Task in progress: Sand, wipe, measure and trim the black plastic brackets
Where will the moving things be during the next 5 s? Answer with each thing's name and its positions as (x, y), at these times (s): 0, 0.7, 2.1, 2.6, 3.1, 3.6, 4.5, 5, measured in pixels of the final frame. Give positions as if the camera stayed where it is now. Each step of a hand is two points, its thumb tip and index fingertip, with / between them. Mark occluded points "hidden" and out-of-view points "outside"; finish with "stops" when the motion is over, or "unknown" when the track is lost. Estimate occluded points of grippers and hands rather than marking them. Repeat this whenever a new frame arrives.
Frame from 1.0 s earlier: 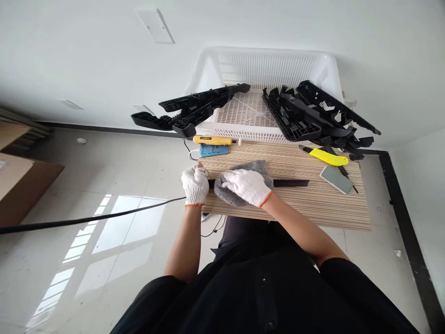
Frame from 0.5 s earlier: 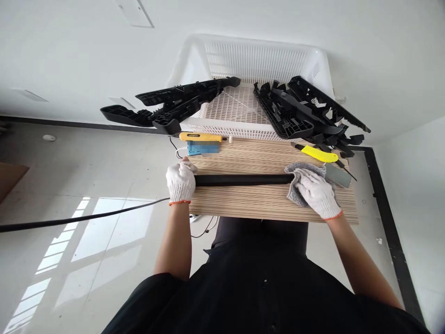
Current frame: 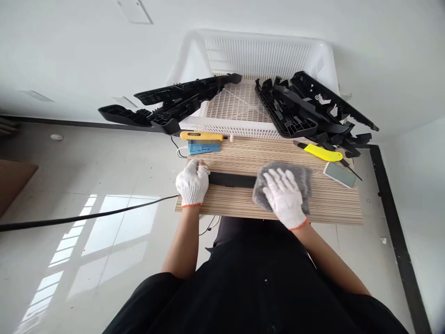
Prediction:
long black plastic bracket: (250, 182) (252, 182) (256, 185) (260, 187) (256, 185) stops
grey wiping cloth: (283, 188) (298, 187) (281, 190) (263, 190) (254, 189) (261, 189) (281, 187) (273, 188)
left hand: (200, 162)/(206, 169) (204, 164)/(209, 171) (209, 164)/(213, 175) (209, 167)/(213, 178) (208, 168)/(212, 177) stops
right hand: (262, 187)/(262, 174) (280, 189)/(274, 177) (266, 196)/(256, 187) (247, 197)/(238, 187) (237, 193)/(230, 185) (247, 194)/(238, 185) (266, 189)/(257, 184) (251, 191)/(242, 186)

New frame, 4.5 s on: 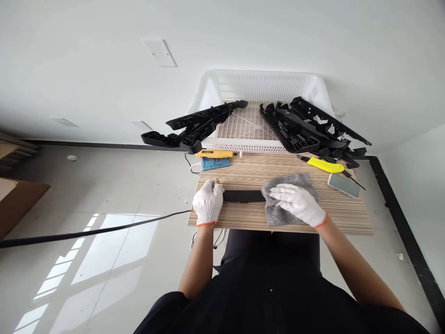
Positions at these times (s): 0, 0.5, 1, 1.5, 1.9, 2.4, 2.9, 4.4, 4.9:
grey wiping cloth: (289, 199) (281, 200) (267, 201) (257, 200) (297, 199) (306, 199) (272, 199) hidden (300, 179)
grey-green sanding block: (344, 185) (344, 185) (344, 185) (344, 185) (344, 185) (344, 185) (344, 185) hidden (274, 177)
left hand: (216, 181)/(221, 190) (217, 181)/(222, 191) (220, 182)/(224, 191) (224, 182)/(227, 192) (226, 181)/(228, 192) (226, 182)/(228, 192) (227, 181)/(228, 192) (211, 181)/(213, 190) (211, 181)/(214, 190)
right hand: (275, 201)/(266, 196) (260, 203)/(252, 198) (251, 205)/(246, 199) (241, 203)/(237, 197) (280, 199)/(275, 195) (289, 197)/(283, 194) (256, 204)/(251, 196) unknown

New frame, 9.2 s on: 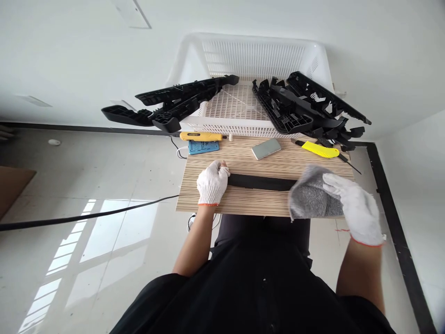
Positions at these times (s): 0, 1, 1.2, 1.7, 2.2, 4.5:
grey wiping cloth: (315, 194) (312, 188) (313, 188) (253, 181) (308, 189) hidden
left hand: (223, 162)/(225, 175) (220, 163)/(224, 172) (218, 160)/(222, 170) (217, 162)/(219, 167) (218, 164)/(222, 170) (216, 158)/(223, 167)
right hand: (330, 183)/(319, 176) (298, 188)/(293, 179) (304, 189)/(297, 182) (232, 186)/(227, 174) (302, 192)/(292, 186) unknown

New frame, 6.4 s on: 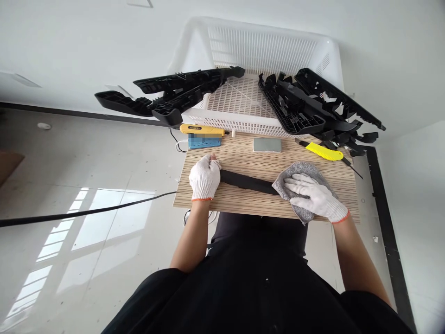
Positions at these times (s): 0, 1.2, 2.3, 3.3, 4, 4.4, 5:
grey wiping cloth: (302, 189) (320, 190) (299, 182) (326, 194) (252, 181) (323, 193) (256, 182)
left hand: (213, 156)/(218, 167) (211, 158)/(218, 167) (205, 156)/(210, 170) (208, 153)/(213, 170) (214, 156)/(219, 171) stops
right hand: (291, 196)/(283, 184) (303, 192)/(307, 182) (279, 176)/(275, 172) (313, 191)/(304, 189) (227, 181)/(229, 170) (311, 188)/(306, 184) (231, 184)/(232, 172)

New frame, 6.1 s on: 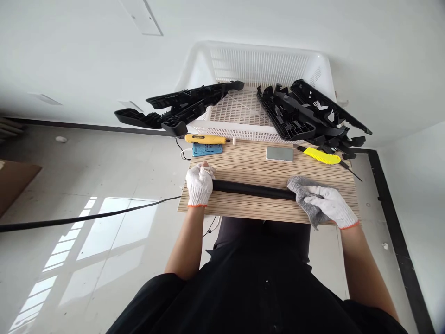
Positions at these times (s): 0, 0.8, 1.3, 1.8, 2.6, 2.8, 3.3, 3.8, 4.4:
long black plastic bracket: (256, 190) (253, 189) (253, 187) (253, 184) (265, 174) (263, 174) (271, 176) (268, 183) (268, 183)
grey wiping cloth: (311, 199) (313, 197) (321, 194) (318, 197) (265, 187) (285, 185) (255, 189) (306, 191) (308, 196)
left hand: (206, 162)/(208, 173) (201, 166)/(204, 174) (201, 166)/(206, 174) (201, 164)/(207, 172) (218, 160)/(222, 172) (216, 158)/(219, 171) (223, 155)/(224, 168) (222, 156)/(225, 170) (219, 161)/(222, 172)
right hand: (304, 198)/(300, 189) (300, 195)/(297, 182) (309, 190)/(306, 186) (307, 195)/(306, 188) (248, 186)/(245, 175) (271, 178)/(270, 172) (238, 181)/(237, 176) (293, 177)/(292, 181) (291, 188)/(288, 180)

